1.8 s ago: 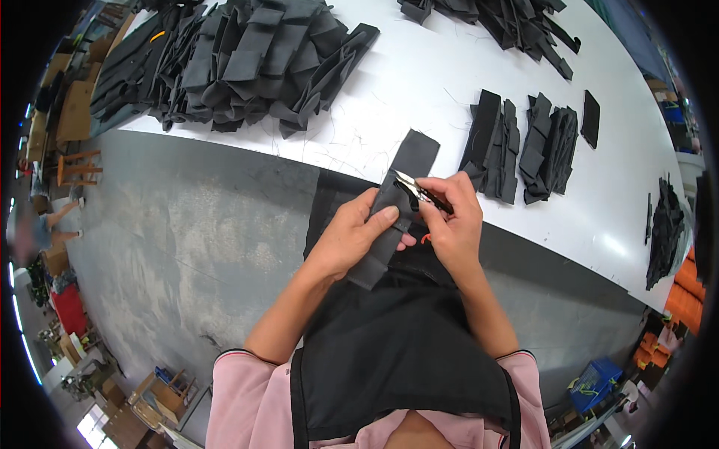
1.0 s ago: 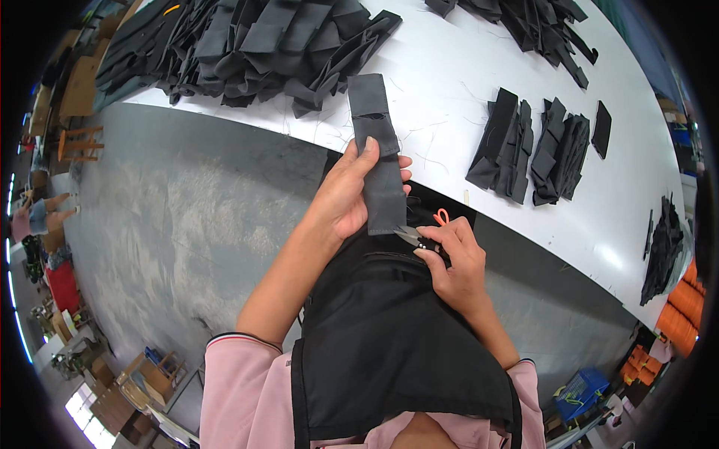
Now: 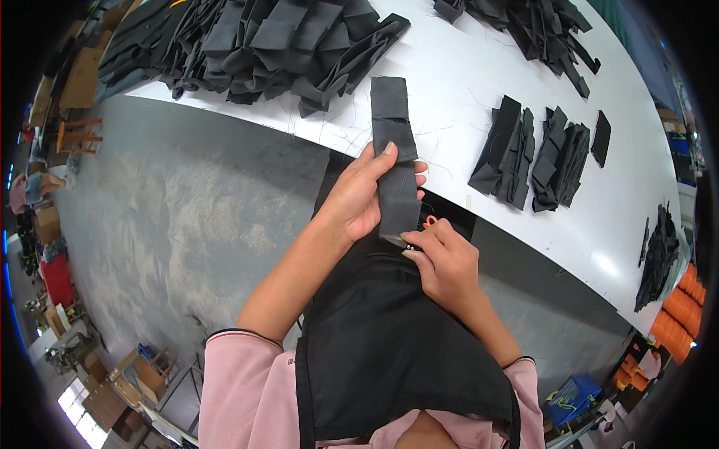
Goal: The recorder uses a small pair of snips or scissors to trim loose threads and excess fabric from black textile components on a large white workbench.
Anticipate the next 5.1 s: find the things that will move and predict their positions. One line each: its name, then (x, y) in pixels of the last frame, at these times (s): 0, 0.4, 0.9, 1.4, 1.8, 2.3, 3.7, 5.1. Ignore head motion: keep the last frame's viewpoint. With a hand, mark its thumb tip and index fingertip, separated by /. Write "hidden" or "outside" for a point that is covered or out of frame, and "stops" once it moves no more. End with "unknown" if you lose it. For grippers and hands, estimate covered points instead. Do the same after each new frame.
thread snips with orange loop: (407, 244) (423, 258) (441, 250) (436, 237) (433, 236) (413, 233) (451, 189) (430, 229)
dark gray looped fabric strip: (395, 157) (397, 165) (400, 170) (405, 173) (404, 174) (402, 175) (392, 237) (397, 228)
left hand: (392, 142)/(403, 145) (394, 149)/(411, 154) (400, 146)/(408, 151) (403, 150)/(414, 157) (402, 152)/(414, 158) (398, 154)/(412, 164) (412, 242)/(398, 216) (416, 253)/(400, 222)
right hand: (412, 255)/(413, 237) (421, 250)/(409, 236) (427, 261)/(443, 233) (436, 244)/(440, 224) (433, 246)/(437, 228) (414, 244)/(419, 228) (434, 188)/(431, 178) (429, 240)/(430, 220)

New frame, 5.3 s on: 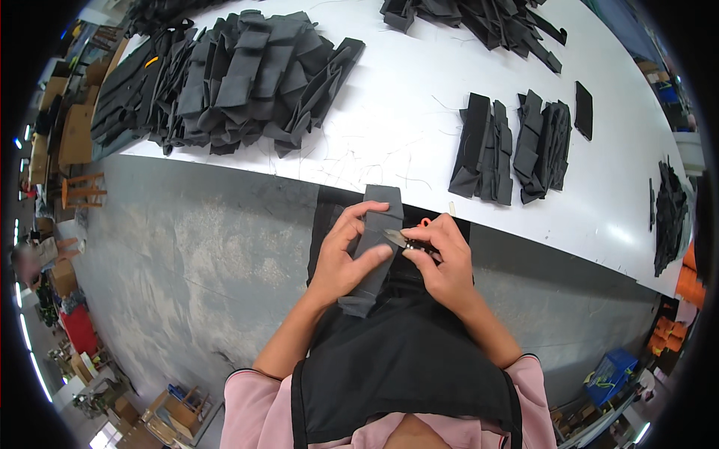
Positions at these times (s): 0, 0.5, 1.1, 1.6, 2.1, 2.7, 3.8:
thread snips with orange loop: (409, 244) (414, 231) (412, 186) (382, 257) (448, 216) (402, 180) (413, 209)
dark gray looped fabric strip: (374, 247) (384, 236) (378, 220) (370, 192) (390, 188) (366, 189) (386, 204)
left hand: (389, 251)/(379, 239) (366, 194)/(387, 187) (353, 180)/(365, 184) (338, 149)/(356, 157) (380, 191)/(381, 148) (376, 204)/(370, 203) (385, 179)/(391, 190)
right hand: (409, 252)/(410, 234) (395, 239)/(396, 214) (388, 192)/(384, 175) (381, 249)/(350, 240) (413, 220)/(423, 217) (382, 198)/(379, 190) (401, 215)/(398, 183)

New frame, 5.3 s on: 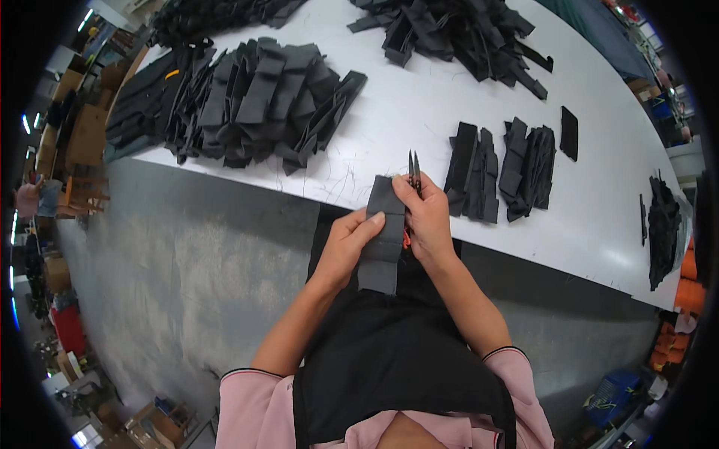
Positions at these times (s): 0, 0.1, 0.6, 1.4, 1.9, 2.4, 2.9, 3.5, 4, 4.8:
thread snips with orange loop: (415, 177) (412, 186) (417, 254) (409, 259) (403, 257) (398, 259) (407, 259) stops
dark gray looped fabric strip: (383, 233) (381, 241) (364, 238) (370, 243) (370, 249) (375, 251) (376, 248) (384, 250) (384, 253) (381, 247)
left hand: (380, 214)/(390, 226) (378, 218)/(384, 225) (358, 213)/(371, 214) (362, 219)/(369, 226) (362, 222)/(352, 245) (370, 226)/(360, 247) (369, 223)/(359, 245) (373, 224)/(364, 249) (374, 228)/(365, 253) (372, 223)/(369, 246)
right hand: (396, 177)/(396, 185) (397, 187)/(397, 192) (409, 260)/(414, 240) (407, 264)/(410, 249) (410, 265)/(408, 250) (402, 267)/(405, 253) stops

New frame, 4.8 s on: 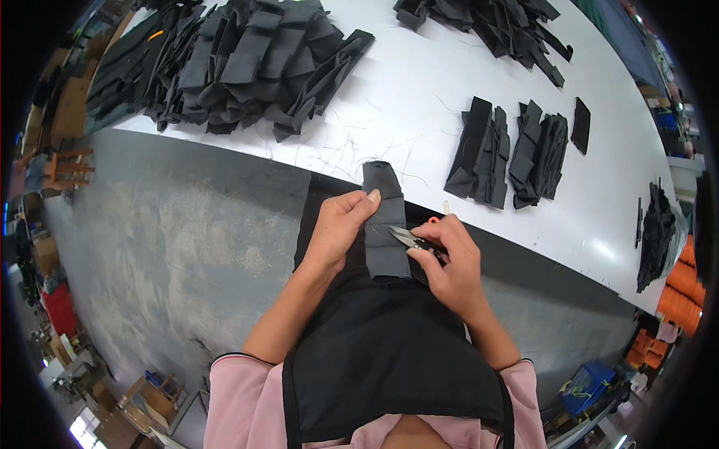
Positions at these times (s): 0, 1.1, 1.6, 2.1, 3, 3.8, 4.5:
thread snips with orange loop: (417, 242) (492, 178) (470, 170) (438, 189) (433, 209) (420, 223) (418, 251)
dark gray looped fabric strip: (385, 221) (230, 40) stops
gray fabric strip with black band: (470, 146) (470, 146) (460, 146) (422, 158) (381, 225) (385, 236) (376, 238)
left hand: (376, 192)/(372, 218) (194, 63)/(193, 48) (426, 165)/(423, 145) (411, 191)/(407, 154) (369, 174)/(378, 206) (384, 183)/(390, 217) (379, 185)/(381, 221)
right hand: (413, 249)/(420, 235) (481, 171)/(494, 162) (448, 173)/(470, 142) (411, 190)/(436, 151) (416, 218)/(429, 191) (423, 232)/(418, 213) (434, 248)/(411, 237)

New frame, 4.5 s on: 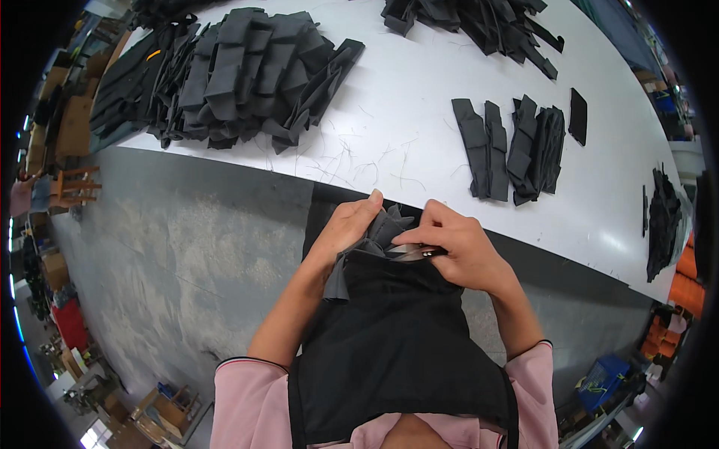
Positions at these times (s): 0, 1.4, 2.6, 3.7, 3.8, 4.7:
thread snips with orange loop: (417, 251) (432, 235) (412, 244) (428, 233) (425, 239) (402, 238)
gray fabric strip with black band: (375, 241) (387, 233) (385, 241) (385, 189) (383, 185) (378, 184)
left hand: (376, 190)/(381, 224) (379, 194)/(384, 220) (379, 207)/(384, 229) (392, 240)/(372, 186) (391, 235)/(367, 181) (388, 234)/(363, 183)
right hand: (433, 248)/(409, 238) (426, 251)/(428, 221) (429, 254)/(419, 238) (423, 244)/(424, 216) (425, 250)/(427, 224) (414, 251)/(410, 230)

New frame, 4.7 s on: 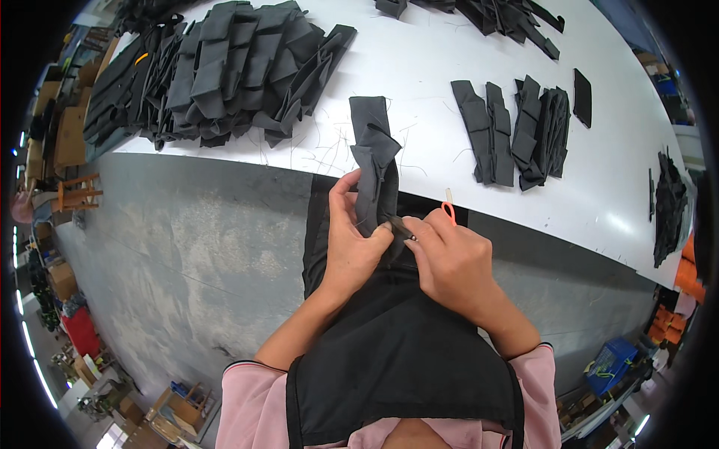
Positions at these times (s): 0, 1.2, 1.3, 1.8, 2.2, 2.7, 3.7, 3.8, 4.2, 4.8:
thread snips with orange loop: (403, 230) (393, 238) (392, 241) (385, 252) (393, 254) (376, 250) (389, 226) (389, 227) (381, 231) (385, 232)
gray fabric strip with black band: (375, 174) (362, 175) (361, 177) (364, 181) (361, 181) (357, 180) (362, 178) (365, 179) (368, 184) (376, 185)
left hand: (388, 225)/(360, 173) (345, 179)/(379, 167) (343, 177)/(378, 167) (338, 172)/(378, 161) unknown
right hand: (417, 243)/(411, 222) (389, 245)/(391, 223) (389, 248)/(391, 227) (390, 258)/(389, 240) (398, 258)/(398, 243) (392, 258)/(385, 247) (393, 234)/(392, 214) (391, 236)/(389, 215) (397, 238)/(389, 226) (393, 240)/(389, 223)

